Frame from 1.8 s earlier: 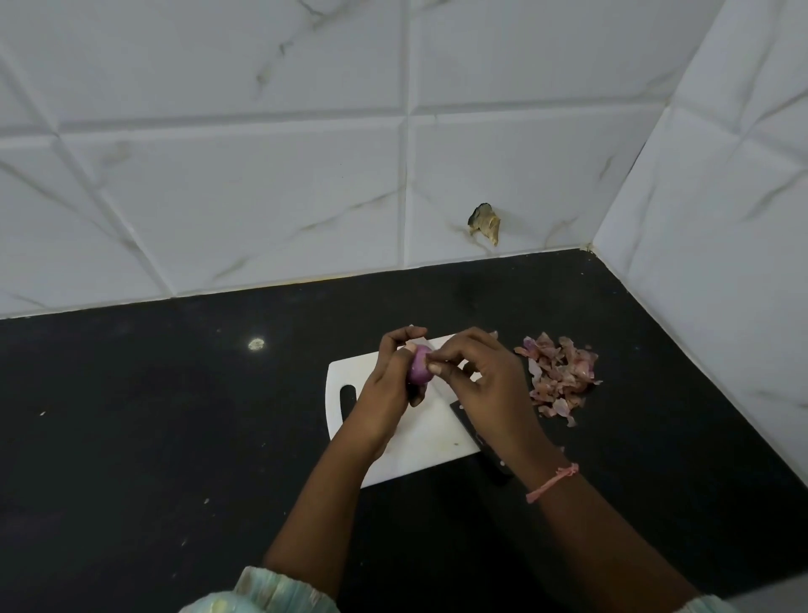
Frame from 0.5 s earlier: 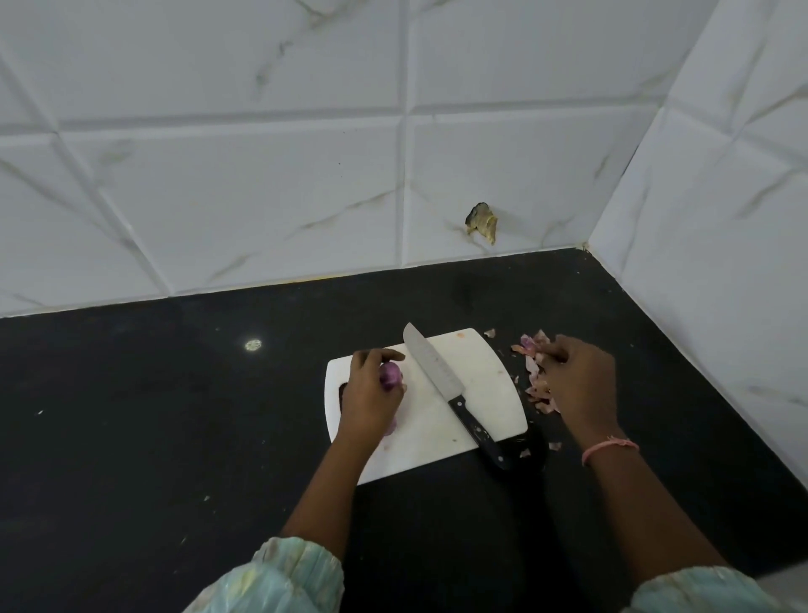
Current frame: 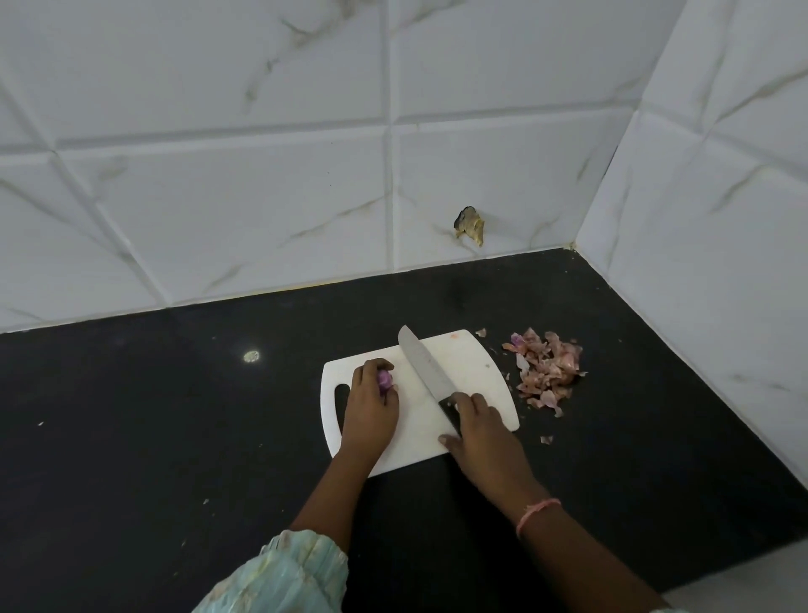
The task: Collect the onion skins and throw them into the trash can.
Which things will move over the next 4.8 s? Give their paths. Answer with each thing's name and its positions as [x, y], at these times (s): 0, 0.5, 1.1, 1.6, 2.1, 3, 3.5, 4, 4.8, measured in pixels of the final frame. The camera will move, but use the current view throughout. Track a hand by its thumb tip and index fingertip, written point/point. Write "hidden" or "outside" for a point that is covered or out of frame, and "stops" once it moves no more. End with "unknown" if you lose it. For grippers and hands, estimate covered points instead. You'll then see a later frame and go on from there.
peeled red onion: [384, 379] [381, 381] [383, 385] [356, 380] stops
black-handled kitchen knife: [444, 396] [490, 388] [447, 422] [421, 406] stops
bunch of onion skins: [547, 369] [547, 369] [547, 369] [548, 367] [555, 376] outside outside outside [522, 355]
left hand: [389, 387]/[390, 369] [388, 386]/[387, 369] [398, 396]/[390, 377] [547, 373]/[536, 330] [541, 357]/[548, 350] outside outside outside outside
right hand: [440, 429]/[449, 395] [494, 415]/[497, 382] [475, 437]/[487, 405] [564, 358]/[575, 328] [566, 370]/[566, 360] outside outside outside outside

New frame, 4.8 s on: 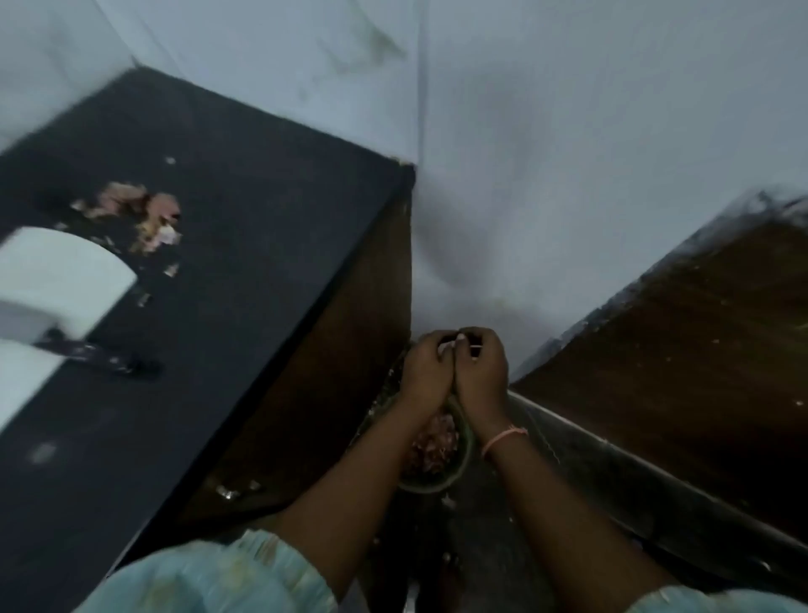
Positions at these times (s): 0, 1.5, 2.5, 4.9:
bunch of onion skins: [141, 215] [141, 215] [156, 242] [436, 425]
left hand: [454, 345]/[460, 337] [62, 259]/[25, 236] [104, 239]/[94, 196] [414, 403]/[409, 407]
right hand: [461, 335]/[461, 330] [80, 252]/[110, 183] [111, 246]/[87, 199] unknown

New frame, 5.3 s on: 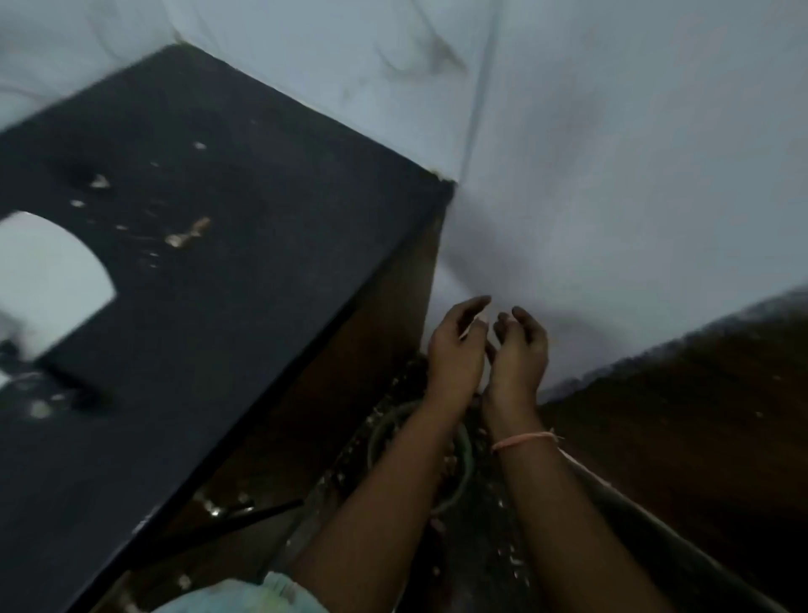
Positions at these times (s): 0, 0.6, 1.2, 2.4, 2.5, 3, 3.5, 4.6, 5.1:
bunch of onion skins: [187, 233] [187, 233] [187, 233] [187, 233] [188, 226] hidden hidden hidden [425, 449]
left hand: [478, 323]/[491, 302] [89, 237]/[44, 208] [58, 226]/[20, 197] [42, 242]/[8, 197] [39, 246]/[8, 197] [43, 251]/[4, 201] [38, 248]/[5, 200] [389, 342]/[415, 330] [404, 445]/[405, 450]
right hand: [506, 322]/[510, 308] [145, 271]/[191, 203] [192, 132]/[216, 103] [180, 201]/[209, 158] [146, 222]/[175, 172] [73, 236]/[60, 217] [142, 242]/[119, 239] [395, 354]/[388, 338] [452, 436]/[455, 436]

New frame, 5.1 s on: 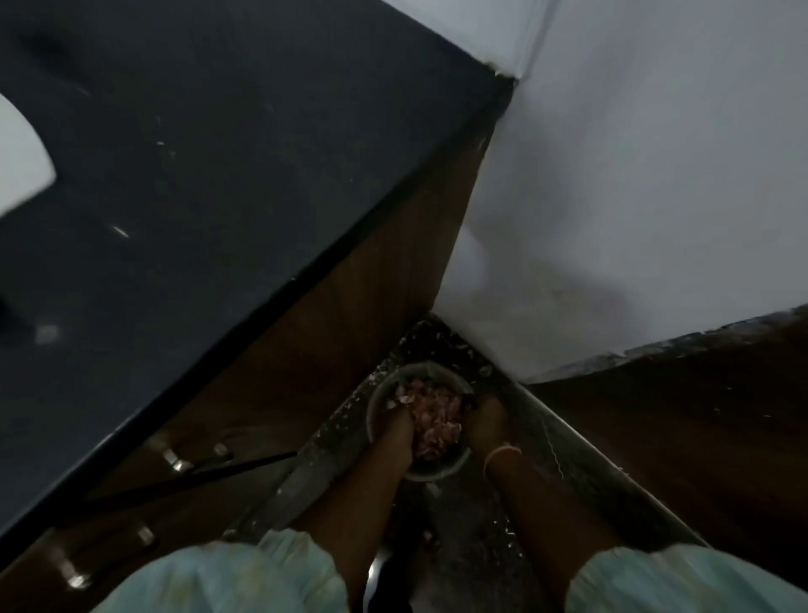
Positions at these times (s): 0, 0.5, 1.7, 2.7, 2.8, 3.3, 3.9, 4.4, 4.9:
left hand: [412, 410]/[412, 415] [410, 393]/[409, 406] [41, 113]/outside [25, 138]/outside [25, 139]/outside [148, 175]/[175, 143] [433, 395]/[445, 390] [434, 388]/[427, 373] [461, 346]/[461, 341]
right hand: [466, 405]/[469, 407] [462, 401]/[460, 400] [112, 182]/[166, 111] [89, 134]/[105, 139] [83, 129]/[97, 133] [183, 197]/[169, 174] [468, 393]/[462, 382] [450, 375]/[453, 368] [484, 342]/[477, 338]

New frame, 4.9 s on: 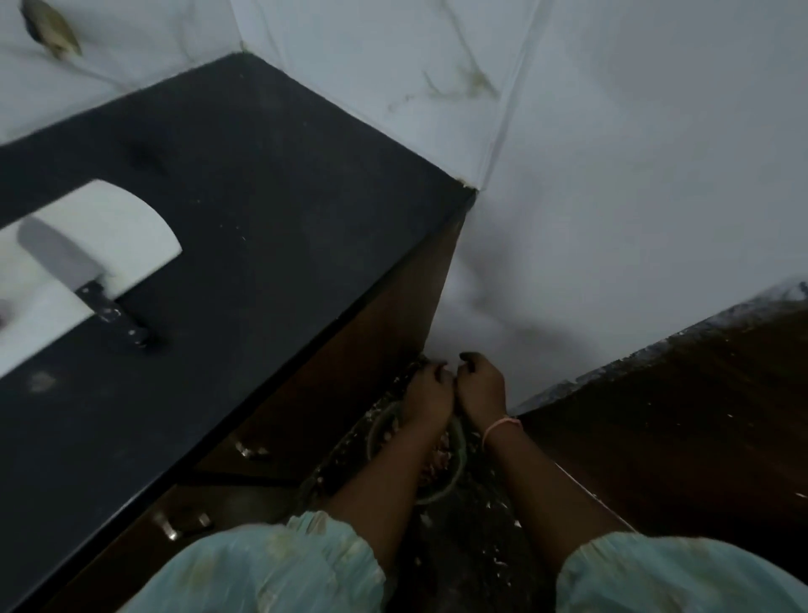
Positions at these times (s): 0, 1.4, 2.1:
peeled pale purple onion: hidden outside [3, 291]
left hand: [445, 367]/[445, 365] outside outside
right hand: [462, 365]/[457, 363] outside [50, 272]/[13, 233]

